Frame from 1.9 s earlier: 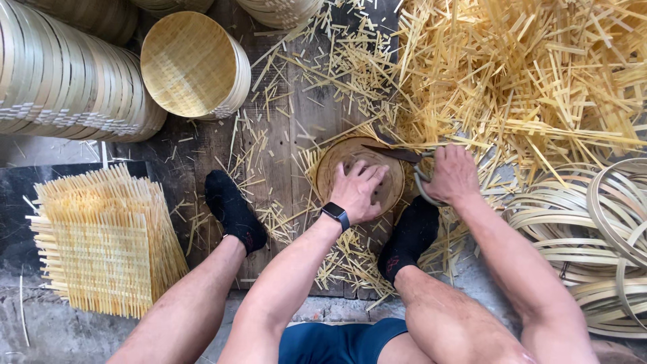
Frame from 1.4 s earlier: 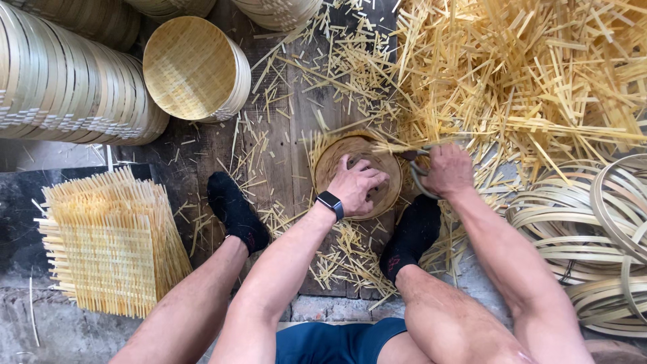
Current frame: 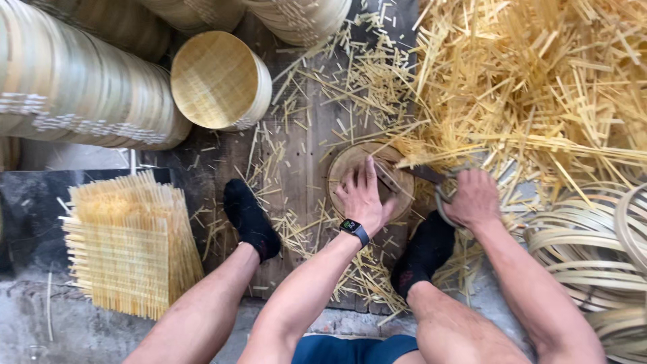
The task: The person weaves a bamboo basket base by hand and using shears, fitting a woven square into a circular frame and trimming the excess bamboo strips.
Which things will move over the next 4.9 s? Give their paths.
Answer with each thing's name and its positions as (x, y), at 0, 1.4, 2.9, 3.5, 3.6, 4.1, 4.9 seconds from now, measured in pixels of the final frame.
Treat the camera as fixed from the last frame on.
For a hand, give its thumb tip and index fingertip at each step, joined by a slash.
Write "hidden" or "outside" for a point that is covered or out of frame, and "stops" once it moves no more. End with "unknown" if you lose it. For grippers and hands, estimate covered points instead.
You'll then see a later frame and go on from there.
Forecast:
metal shears: (437, 180) (508, 160) (516, 178) stops
round wooden mold with handle: (371, 184) (376, 192) (388, 216) (380, 194) (380, 195) (420, 215) (489, 179)
round woven bamboo tray: (370, 185) (378, 196) (388, 226) (379, 206) (379, 208) (416, 212) (354, 185)
left hand: (396, 205)/(364, 155) (387, 207)/(400, 165) (351, 202)/(344, 199) (357, 222)/(361, 219) (350, 220)/(354, 218) (390, 205)/(389, 190) (319, 155)/(316, 162)
right hand: (438, 189)/(461, 179) (489, 182)/(525, 178) (425, 208)/(428, 204) (410, 216)/(408, 219) (420, 210)/(427, 206) (419, 221)/(427, 200) (474, 194)/(520, 167)

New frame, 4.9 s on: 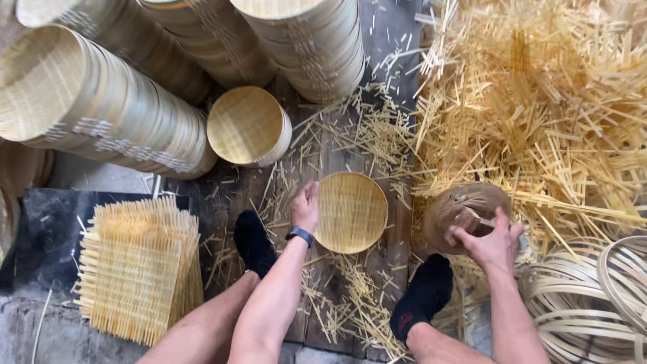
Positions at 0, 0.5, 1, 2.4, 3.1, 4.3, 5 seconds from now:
round wooden mold with handle: (467, 217) (474, 231) (471, 227) (472, 221) (374, 216) hidden hidden
round woven bamboo tray: (349, 212) (342, 187) (219, 116) (225, 118) (245, 118) stops
woven bamboo square: (131, 278) (131, 278) (131, 278) (131, 278) (131, 278) (370, 209) (360, 200)
left hand: (320, 184)/(315, 192) (353, 231)/(357, 214) (241, 159)/(245, 143) (251, 155)/(251, 144) (244, 210)/(243, 193) (357, 239)/(349, 215) (323, 205)/(313, 193)
right hand: (454, 230)/(492, 209) (459, 233)/(499, 217) (456, 228)/(497, 209) (458, 218)/(497, 198) (401, 220)/(399, 222) (407, 226)/(410, 218) (504, 226)/(519, 215)

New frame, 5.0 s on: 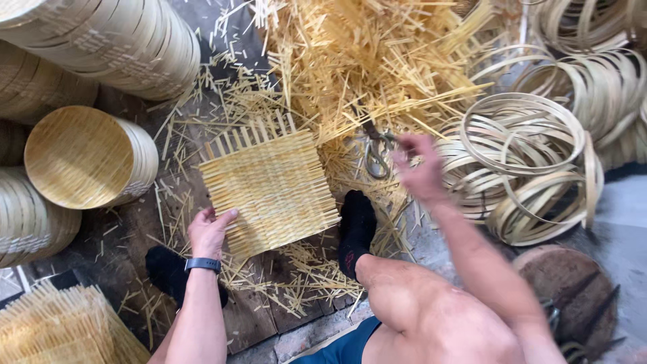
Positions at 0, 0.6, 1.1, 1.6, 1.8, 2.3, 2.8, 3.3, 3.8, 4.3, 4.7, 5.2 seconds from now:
woven bamboo square: (269, 190) (285, 178) stops
wide bamboo hoop: hidden hidden hidden hidden hidden (370, 177) (333, 219) (320, 216) (296, 210) (368, 274) (376, 298) (321, 189)
thin bamboo hoop: hidden hidden hidden hidden hidden (398, 118) (390, 127) (404, 152) (435, 93) (467, 78) stops
left hand: (234, 212)/(220, 204) (229, 200)/(203, 197) (232, 195)/(216, 190) (257, 178)/(245, 160) (288, 184)/(272, 165) (318, 203)/(320, 191) (316, 246)/(321, 255) (289, 205)/(286, 177) (273, 201)/(269, 185) (324, 206)/(335, 219) (301, 195)/(319, 239) (230, 194)/(255, 192)
right hand: (392, 156)/(399, 141) (333, 162)/(329, 146) (384, 155)/(382, 143) (402, 156)/(398, 145) (502, 151)/(499, 133) (391, 152)/(381, 131) (396, 174)/(385, 166) (404, 149)/(392, 133) (426, 140)/(423, 140) (350, 220)/(348, 213) (333, 243)/(328, 242) (396, 154)/(374, 172)

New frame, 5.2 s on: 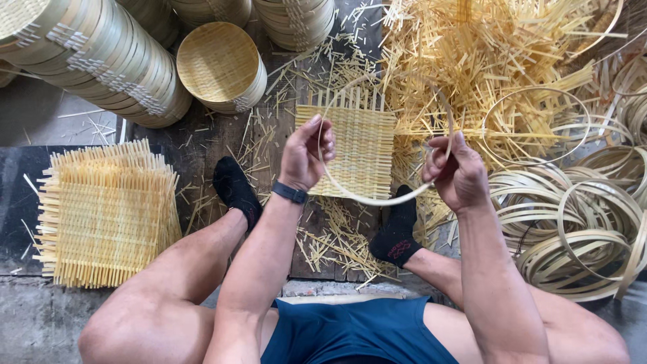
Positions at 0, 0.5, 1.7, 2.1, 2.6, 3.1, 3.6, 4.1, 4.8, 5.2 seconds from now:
woven bamboo square: (346, 147) (346, 147) (346, 147) (346, 147) (346, 147) (346, 147) (330, 128) (331, 133) (339, 131) (327, 143)
wide bamboo hoop: (384, 140) (372, 162) (327, 144) (324, 146) (325, 148) (324, 150) (329, 141) (329, 146) (332, 146) (327, 149)
left hand: (311, 114)/(327, 123) (323, 121)/(323, 139) (288, 140)/(282, 125) (288, 139)/(281, 134) (289, 142)/(282, 138) (285, 144)/(279, 141) (328, 114)/(332, 101) (325, 116)/(329, 108) (331, 111)/(333, 110) (332, 109)/(327, 114)
right hand: (460, 133)/(433, 143) (429, 128)/(420, 152) (365, 146)/(368, 141) (363, 150)/(367, 143) (362, 151)/(367, 146) (362, 153)/(367, 149) (305, 185)/(307, 147) (307, 185)/(306, 151) (312, 162)/(315, 140) (340, 112)/(339, 116)

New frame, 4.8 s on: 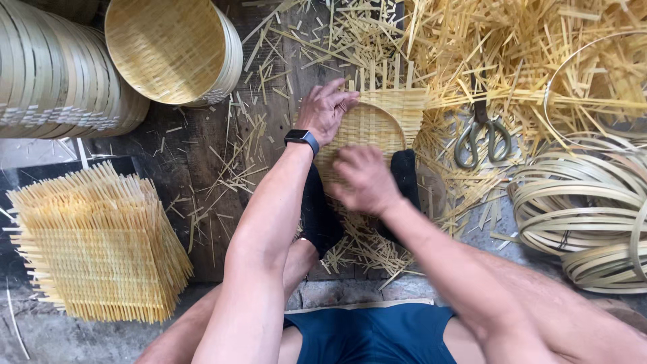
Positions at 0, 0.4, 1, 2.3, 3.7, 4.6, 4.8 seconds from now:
metal shears: (481, 129) (481, 129) (481, 129) (472, 138) (446, 149) (410, 130) (420, 136)
round wooden mold with handle: hidden hidden hidden (341, 159) (342, 136) (352, 145) (352, 146)
woven bamboo square: (369, 133) (354, 152) (348, 151) (341, 157) (342, 133) (350, 143) (350, 144)
wide bamboo hoop: (361, 148) (354, 151) (349, 151) (341, 161) (342, 138) (352, 146) (352, 147)
left hand: (355, 101)/(357, 94) (356, 95)/(349, 98) (345, 87)/(339, 95) (341, 208)/(345, 195) (361, 140)/(344, 104) (373, 167)/(349, 110) (369, 172)/(358, 113)
right hand: (337, 180)/(337, 150) (368, 99)/(367, 102) (372, 90)/(378, 114) (459, 165)/(486, 151) (422, 172)/(437, 175) (414, 143)/(438, 134) (426, 145)/(444, 142)

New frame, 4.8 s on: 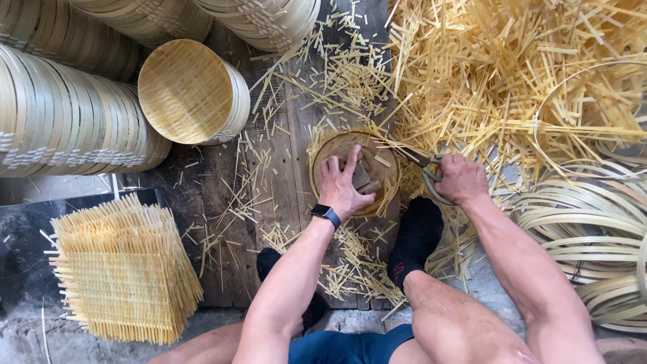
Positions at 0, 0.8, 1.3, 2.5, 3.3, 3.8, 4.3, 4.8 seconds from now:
metal shears: (422, 164) (433, 175) (426, 169) (411, 168) (401, 161) (404, 159) (413, 164) (431, 176)
round wooden mold with handle: (354, 173) (356, 176) (361, 179) (357, 188) (362, 190) (362, 185) (361, 180) (361, 179)
woven bamboo square: (354, 172) (356, 174) (361, 178) (355, 187) (360, 188) (362, 183) stops
wide bamboo hoop: (354, 174) (356, 177) (361, 180) (356, 189) (360, 191) (361, 186) (361, 181) (361, 180)
left hand: (371, 197)/(357, 144) (376, 205)/(373, 149) (357, 194)/(382, 163) (366, 214)/(377, 183) (362, 218)/(377, 204) (372, 203)/(364, 155) (388, 192)/(365, 150) (378, 208)/(388, 165)
right hand: (428, 172)/(447, 169) (437, 180)/(453, 177) (427, 170)/(446, 163) (430, 173)/(436, 166) (415, 173)/(433, 160) (418, 173)/(434, 160) (426, 164)/(441, 162) (438, 180)/(448, 169)

